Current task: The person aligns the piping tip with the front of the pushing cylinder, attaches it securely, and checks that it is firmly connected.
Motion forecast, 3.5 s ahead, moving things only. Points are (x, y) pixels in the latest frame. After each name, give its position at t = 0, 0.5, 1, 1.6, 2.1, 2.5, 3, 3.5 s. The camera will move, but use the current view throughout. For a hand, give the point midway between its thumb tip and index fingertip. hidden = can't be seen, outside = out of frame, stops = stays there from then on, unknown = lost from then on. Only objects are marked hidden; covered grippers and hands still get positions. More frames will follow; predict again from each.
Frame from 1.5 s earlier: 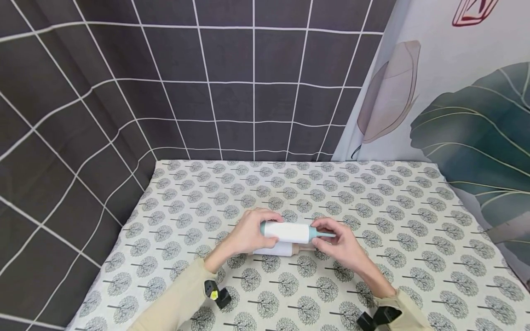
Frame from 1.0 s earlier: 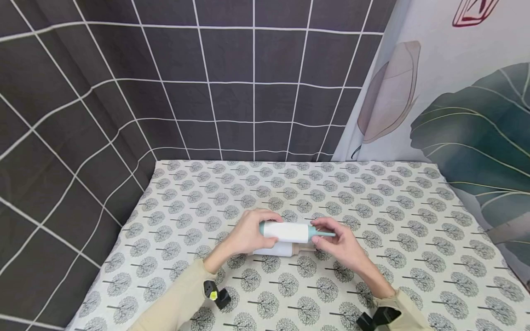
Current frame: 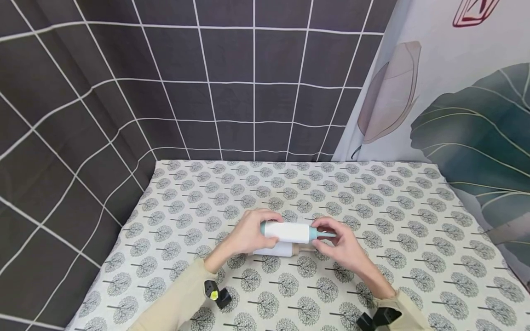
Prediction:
right hand: (317, 237) (317, 237) (317, 236) (317, 235) (317, 231) (319, 230) (325, 227) (329, 226)

